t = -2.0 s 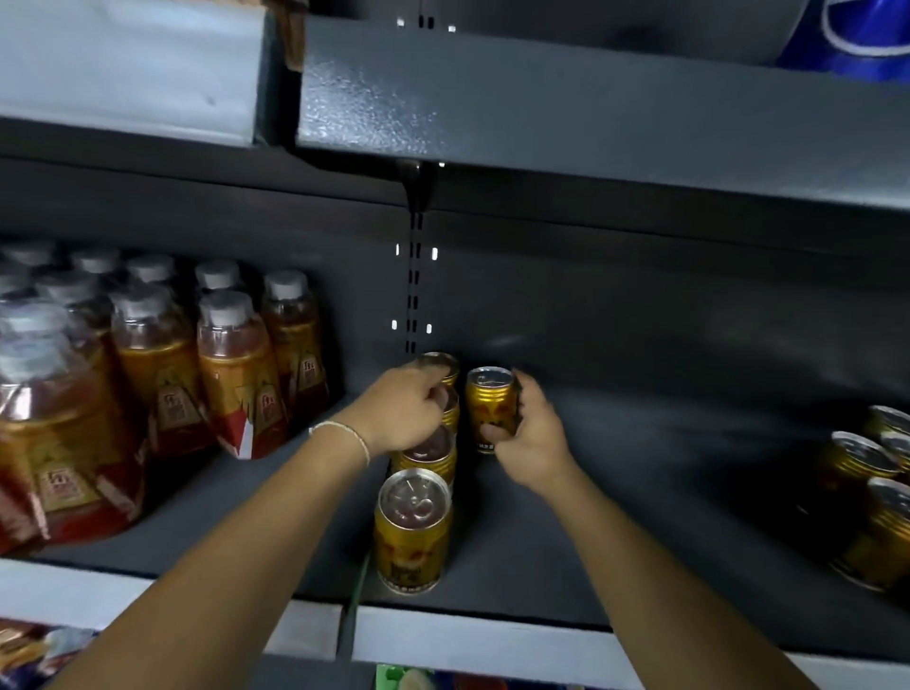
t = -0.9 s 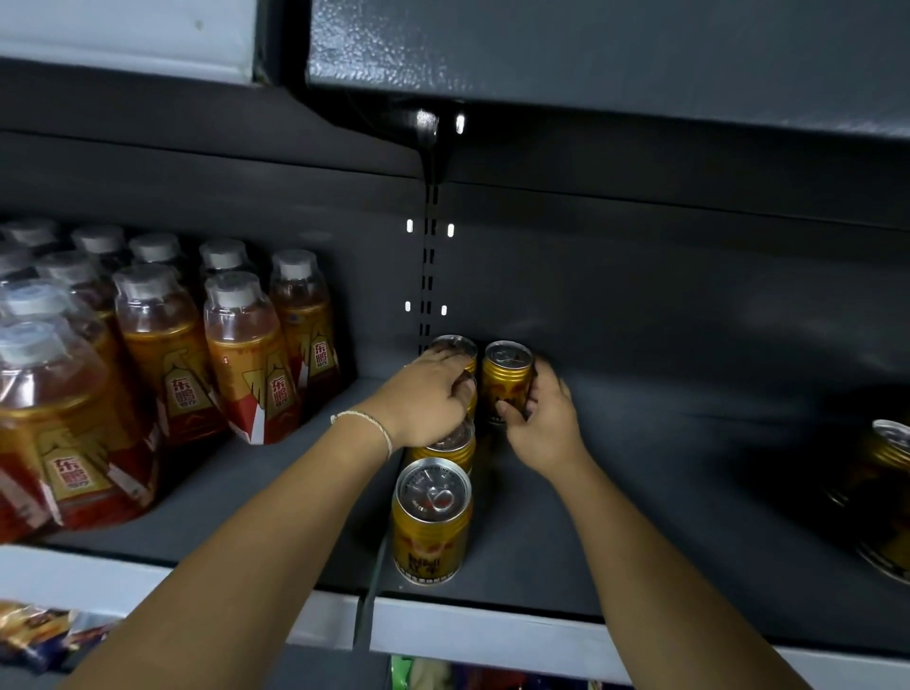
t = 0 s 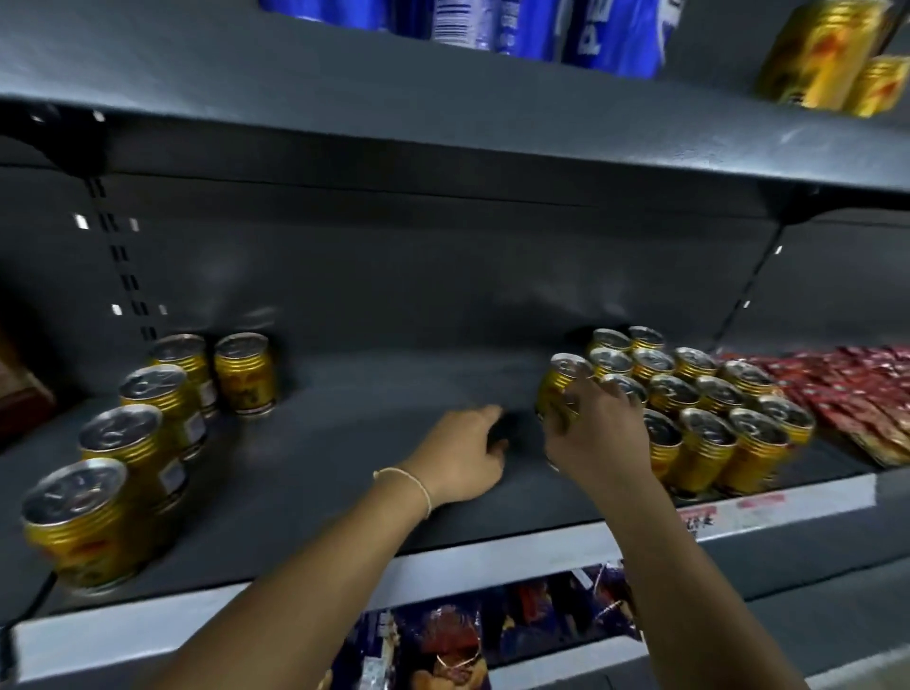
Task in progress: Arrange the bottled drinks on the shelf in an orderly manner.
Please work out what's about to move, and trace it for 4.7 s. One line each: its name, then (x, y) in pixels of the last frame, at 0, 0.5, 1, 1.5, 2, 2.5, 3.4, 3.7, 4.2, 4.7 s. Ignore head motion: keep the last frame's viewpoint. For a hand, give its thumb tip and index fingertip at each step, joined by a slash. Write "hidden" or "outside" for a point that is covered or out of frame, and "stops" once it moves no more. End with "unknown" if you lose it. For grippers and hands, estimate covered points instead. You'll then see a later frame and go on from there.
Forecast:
gold Red Bull can: (572, 427) (553, 433) (395, 410) (238, 422) (210, 403) (227, 401) stops
gold Red Bull can: (660, 448) (660, 448) (660, 448) (660, 448) (660, 448) (660, 448) (660, 448) (660, 448) (633, 452) (633, 455)
left hand: (502, 442)/(505, 422) (528, 464)/(531, 441) (432, 448)/(396, 384) (139, 409)/(186, 378) (165, 404)/(186, 375) (168, 403)/(195, 363) (213, 407)/(249, 366) (424, 425)/(444, 382) (597, 485)/(605, 461) (610, 482)/(616, 457)
right hand: (553, 412)/(569, 391) (537, 417)/(539, 406) (408, 383)/(422, 340) (248, 419)/(254, 393) (205, 436)/(244, 371) (228, 439)/(253, 384) (342, 412)/(328, 382) (511, 420)/(521, 388) (631, 434)/(643, 410) (623, 419)/(638, 390)

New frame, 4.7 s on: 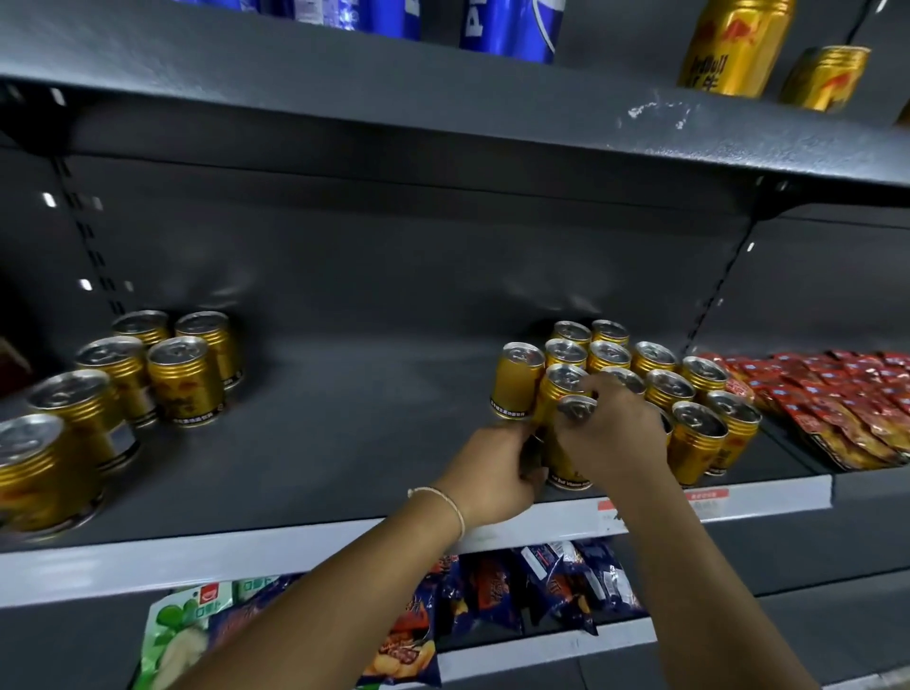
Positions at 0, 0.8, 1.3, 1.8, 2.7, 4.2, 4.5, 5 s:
gold Red Bull can: (572, 442) (251, 387) (145, 418) (140, 415) (168, 411) (156, 403) stops
gold Red Bull can: (516, 380) (516, 380) (516, 380) (516, 380) (516, 380) (415, 381) (323, 373) (157, 460)
left hand: (540, 466)/(550, 443) (277, 432)/(269, 377) (35, 406)/(79, 385) (87, 401)/(127, 366) (113, 400)/(152, 360) (437, 427)/(409, 373) (343, 421)/(319, 383) (81, 381)/(96, 349)
right hand: (558, 406)/(578, 378) (230, 367)/(267, 355) (130, 433)/(156, 392) (109, 443)/(168, 385) (130, 458)/(189, 374) (397, 353)/(419, 310) (286, 373)/(311, 348) (107, 490)/(174, 414)

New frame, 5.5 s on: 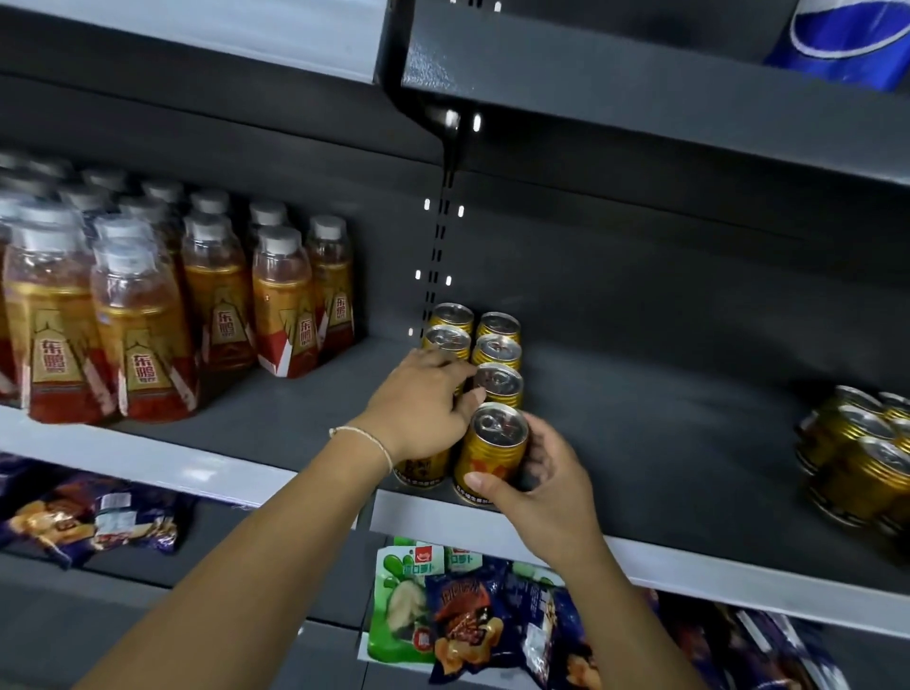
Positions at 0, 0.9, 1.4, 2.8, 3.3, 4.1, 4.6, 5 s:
gold Red Bull can: (863, 481) (863, 481) (863, 481) (689, 380) (562, 375) (540, 354) stops
left hand: (480, 388)/(477, 362) (522, 389)/(532, 374) (724, 440)/(729, 430) (711, 406)/(672, 336) (512, 340)/(514, 328) (520, 344)/(515, 319) (521, 347)/(515, 318) (617, 352)/(611, 324)
right hand: (466, 486)/(503, 417) (574, 423)/(552, 414) (805, 464)/(820, 439) (723, 356)/(687, 349) (555, 379)/(571, 352) (534, 368)/(554, 342) (536, 365)/(555, 343) (666, 371)/(677, 358)

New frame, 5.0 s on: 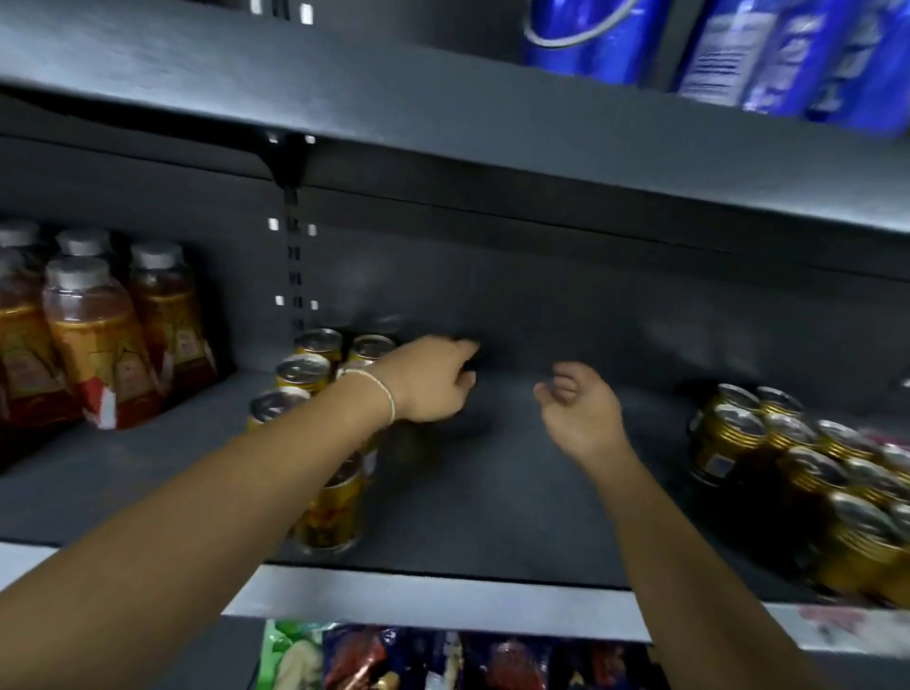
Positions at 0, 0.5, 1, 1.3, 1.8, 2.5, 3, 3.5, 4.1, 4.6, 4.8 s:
gold Red Bull can: (850, 545) (847, 550) (837, 548) (777, 510) (574, 443) (410, 423) (413, 402) stops
gold Red Bull can: (908, 551) (908, 551) (908, 551) (908, 551) (908, 551) (908, 551) (908, 551) (908, 551) (908, 551) (879, 536) (871, 538)
left hand: (473, 371)/(474, 340) (732, 513)/(718, 483) (809, 573)/(797, 535) (801, 575)/(758, 504) (582, 472)/(572, 440) (383, 413)/(386, 375) (383, 412)/(390, 369) (383, 415)/(383, 368) (507, 418)/(498, 390) (814, 534)/(812, 479) (866, 568)/(869, 526)
right hand: (536, 385)/(551, 370) (802, 478)/(804, 468) (800, 493)/(811, 496) (764, 441)/(785, 475) (581, 423)/(560, 400) (396, 445)/(419, 394) (401, 421)/(428, 380) (405, 422)/(431, 381) (570, 467)/(564, 428) (886, 526)/outside (896, 534)/outside

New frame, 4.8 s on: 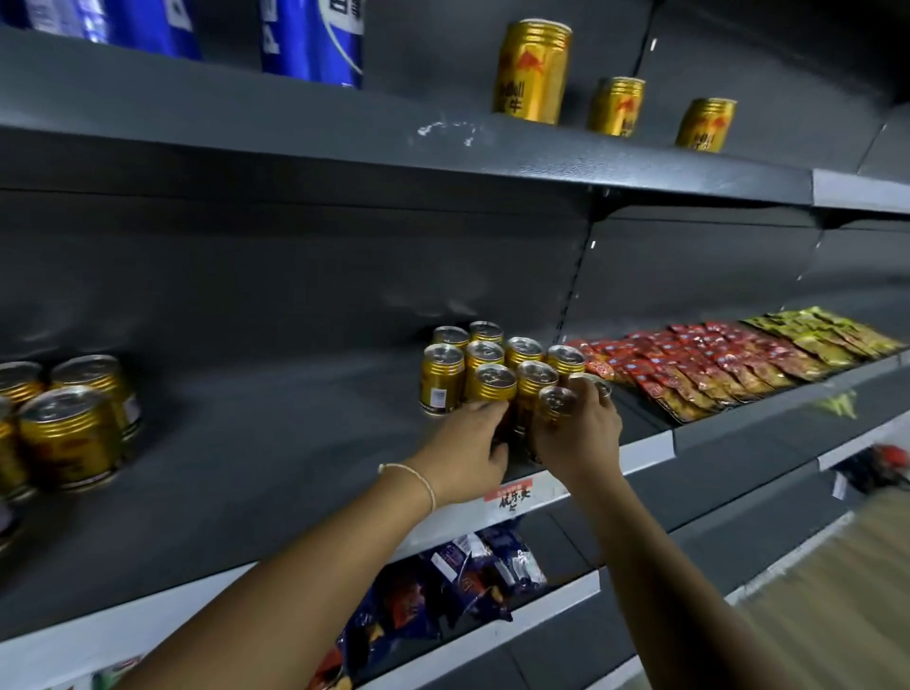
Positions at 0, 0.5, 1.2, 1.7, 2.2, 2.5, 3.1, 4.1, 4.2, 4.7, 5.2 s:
gold Red Bull can: (552, 420) (510, 415) (221, 415) (68, 495) (77, 478) (74, 479) hidden (42, 472) stops
gold Red Bull can: (492, 390) (492, 390) (492, 390) (492, 390) (492, 390) (492, 390) (492, 390) (476, 402) (465, 401) (259, 423) (24, 544)
left hand: (508, 445)/(514, 411) (499, 464)/(498, 418) (232, 478)/(208, 404) outside outside outside (34, 461)/(73, 421) (438, 444)/(441, 416) (443, 448)/(435, 409) (283, 478)/(262, 429) outside
right hand: (541, 411)/(567, 390) (501, 387)/(536, 357) (179, 426)/(209, 395) (32, 536)/(61, 454) (45, 515)/(83, 435) (46, 516)/(87, 443) (98, 492)/(160, 431) (457, 397)/(479, 350) (438, 393)/(467, 349) (218, 427)/(267, 398) outside/(25, 490)

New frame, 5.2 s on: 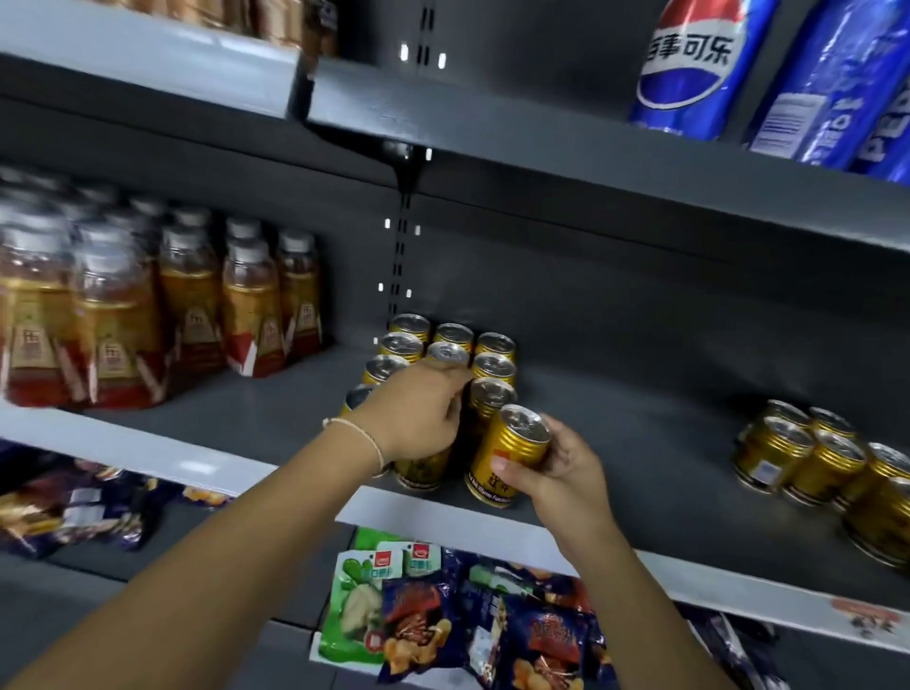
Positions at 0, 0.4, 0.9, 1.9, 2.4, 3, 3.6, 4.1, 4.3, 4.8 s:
gold Red Bull can: (508, 455) (485, 458) (486, 456) stops
gold Red Bull can: (771, 454) (771, 454) (771, 454) (783, 451) (763, 457) (661, 364) (542, 382) (537, 370) stops
left hand: (455, 402)/(471, 384) (466, 415)/(466, 398) (469, 415)/(478, 390) (744, 457)/(737, 419) (726, 458)/(707, 417) (684, 401)/(654, 370) (515, 363)/(507, 352) (516, 365)/(522, 340) (517, 366)/(525, 341) (518, 364)/(522, 352)
right hand: (491, 472)/(516, 421) (461, 480)/(495, 420) (464, 476)/(496, 426) (787, 454)/(812, 425) (751, 436)/(777, 413) (662, 366)/(650, 353) (528, 394)/(541, 369) (524, 391)/(544, 363) (525, 391)/(545, 364) (584, 381)/(595, 365)

